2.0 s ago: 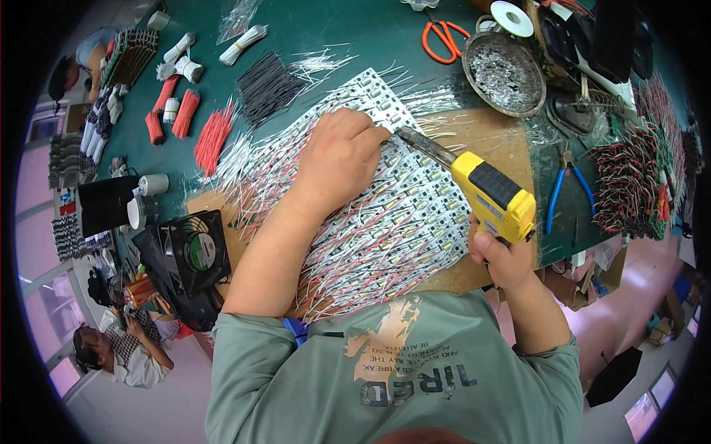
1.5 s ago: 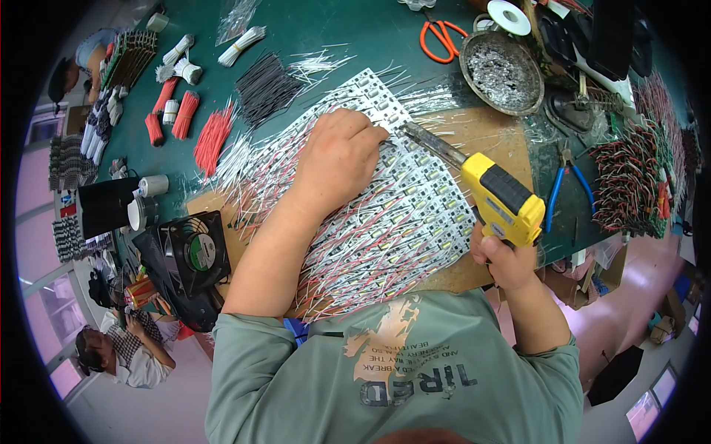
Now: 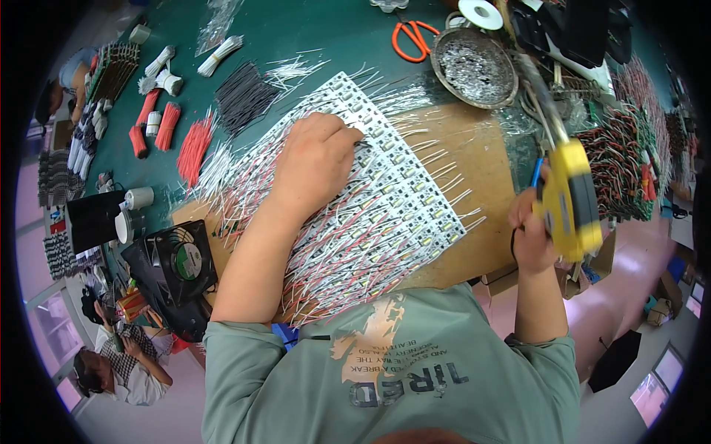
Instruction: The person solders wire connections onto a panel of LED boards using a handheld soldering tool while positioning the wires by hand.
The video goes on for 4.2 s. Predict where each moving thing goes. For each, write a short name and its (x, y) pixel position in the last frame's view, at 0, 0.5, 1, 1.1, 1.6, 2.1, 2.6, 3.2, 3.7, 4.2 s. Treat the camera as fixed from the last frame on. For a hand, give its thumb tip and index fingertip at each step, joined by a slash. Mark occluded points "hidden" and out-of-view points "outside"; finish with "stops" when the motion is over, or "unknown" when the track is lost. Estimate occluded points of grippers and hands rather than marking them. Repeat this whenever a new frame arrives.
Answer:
yellow soldering gun: (567, 186) (495, 205) (468, 208) (470, 208) (474, 205) (467, 206) (534, 200) (498, 223) (485, 225) (484, 223)
left hand: (348, 147)/(359, 136) (348, 145)/(357, 134) (359, 161)/(370, 152) (360, 161)/(370, 153) (358, 162)/(369, 152) (358, 161)/(371, 151) (358, 162)/(371, 152) (368, 175)/(384, 163) (366, 176)/(380, 165) (366, 174)/(380, 167)
right hand: (521, 211)/(536, 163) (484, 260)/(479, 220) (457, 258)/(459, 245) (456, 257)/(458, 243) (459, 255)/(459, 237) (454, 254)/(455, 240) (495, 252)/(497, 195) (473, 273)/(476, 242) (461, 272)/(465, 250) (463, 269)/(466, 245)

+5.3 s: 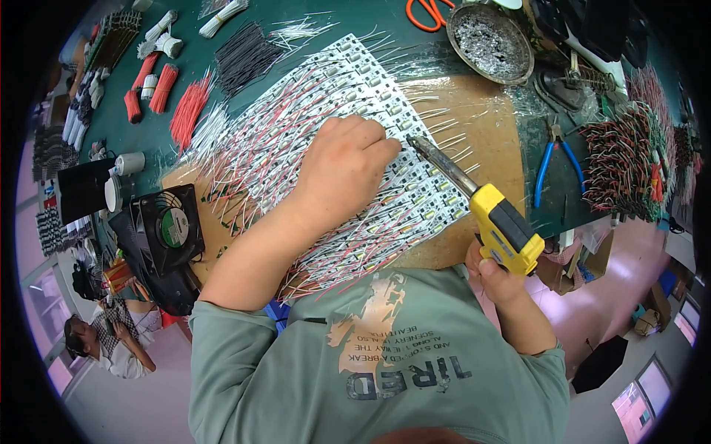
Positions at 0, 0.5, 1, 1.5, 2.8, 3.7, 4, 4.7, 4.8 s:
yellow soldering gun: (500, 222) (495, 220) (506, 229) (502, 240) (508, 249) (504, 254) (534, 230) (533, 194) (531, 193)
left hand: (379, 158)/(396, 150) (380, 157)/(396, 148) (380, 156)/(395, 147) (385, 175)/(406, 165) (396, 187)/(413, 178) (394, 189)/(412, 179) (395, 188)/(409, 180) (235, 58)/(234, 57) (235, 59)/(233, 58)
right hand: (476, 264)/(473, 239) (472, 262)/(476, 223) (481, 268)/(480, 264) (477, 275)/(477, 262) (483, 283)/(483, 278) (476, 287)/(478, 268) (514, 273)/(502, 227) (510, 232)/(501, 183) (509, 234)/(501, 183)

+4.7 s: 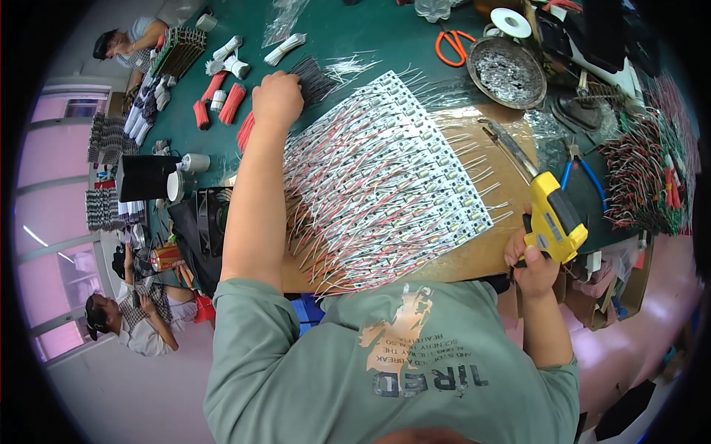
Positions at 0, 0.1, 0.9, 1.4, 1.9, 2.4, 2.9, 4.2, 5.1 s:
yellow soldering gun: (552, 211) (551, 210) (547, 207) (525, 209) (548, 184) (545, 222) (527, 276) (536, 279) (526, 290)
small bunch of black wires: hidden hidden (334, 78) (402, 175) (480, 225) (445, 189) (449, 206) (452, 204) hidden
left hand: (295, 86)/(294, 85) (295, 86)/(294, 86) (333, 99)/(333, 91) (402, 171)/(407, 164) (472, 233)/(473, 224) (428, 198)/(436, 192) (430, 218)/(442, 209) (432, 213)/(443, 206) (437, 228)/(450, 220)
right hand: (528, 246)/(525, 204) (528, 248)/(525, 203) (521, 246)/(521, 212) (501, 245)/(508, 220) (531, 232)/(515, 179) (515, 264)/(514, 249) (503, 306)/(508, 285) (507, 308)/(512, 299) (503, 315)/(507, 307)

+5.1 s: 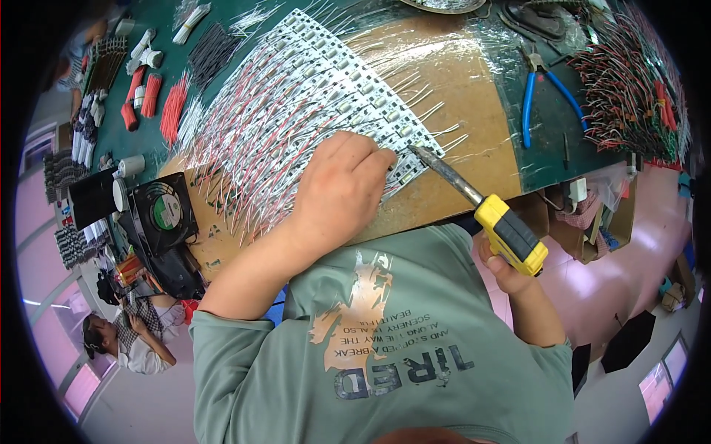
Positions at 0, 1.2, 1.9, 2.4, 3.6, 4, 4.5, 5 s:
yellow soldering gun: (503, 229) (516, 245) (509, 244) (553, 184) (513, 248) (543, 225) (533, 46) (538, 69)
left hand: (378, 169)/(391, 157) (390, 184)/(406, 173) (390, 185)/(406, 172) (392, 185)/(408, 171) (394, 188)/(410, 172) (395, 187)/(410, 172) (393, 189)/(409, 173) (241, 57)/(244, 48)
right hand: (480, 262)/(484, 250) (491, 276)/(495, 268) (484, 274)/(490, 265) (516, 230)/(518, 172) (485, 277)/(493, 273) (511, 261)/(506, 240) (513, 80)/(510, 72) (519, 101)/(511, 73)

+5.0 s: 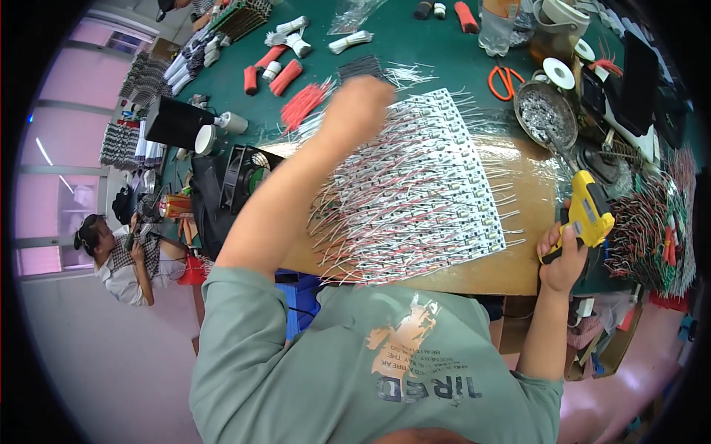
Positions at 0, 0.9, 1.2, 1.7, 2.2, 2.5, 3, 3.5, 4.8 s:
yellow soldering gun: (587, 204) (582, 204) (583, 204) (582, 202) (581, 203) (580, 203) (574, 201) (506, 138) (490, 146)
small bunch of white wires: hidden hidden (315, 117) (347, 104) (375, 99) (393, 97) (425, 94) (427, 99) (428, 102)
left hand: (388, 100)/(391, 93) (308, 123)/(305, 121) (307, 116)/(304, 115) (333, 102)/(329, 101) (325, 100)/(323, 102) (344, 110)/(340, 112) (415, 96)/(419, 93) (408, 107)/(422, 101) (412, 109)/(422, 102)

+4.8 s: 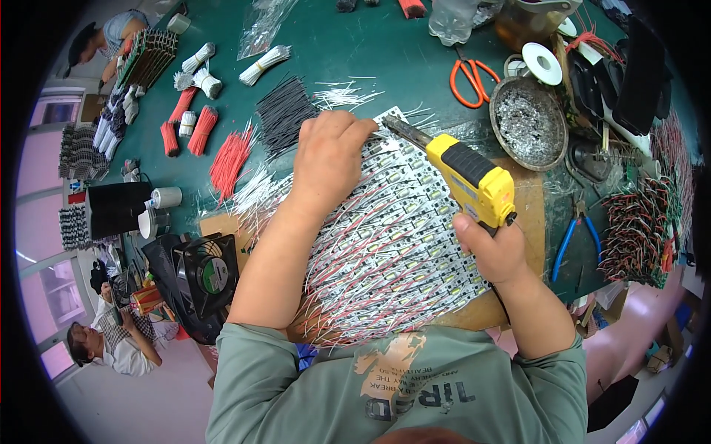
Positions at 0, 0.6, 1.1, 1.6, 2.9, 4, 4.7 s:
yellow soldering gun: (465, 174) (464, 171) (474, 172) (491, 181) (491, 192) (487, 209) (488, 209)
small bunch of white wires: (378, 125) (378, 125) (378, 124) (382, 131) (388, 139) (397, 155) hidden
right hand: (451, 222)/(452, 196) (452, 220)/(450, 194) (461, 220)/(457, 192) (473, 230)/(471, 198) (472, 244)/(470, 218) (473, 256)/(469, 228) (475, 257)/(473, 228)

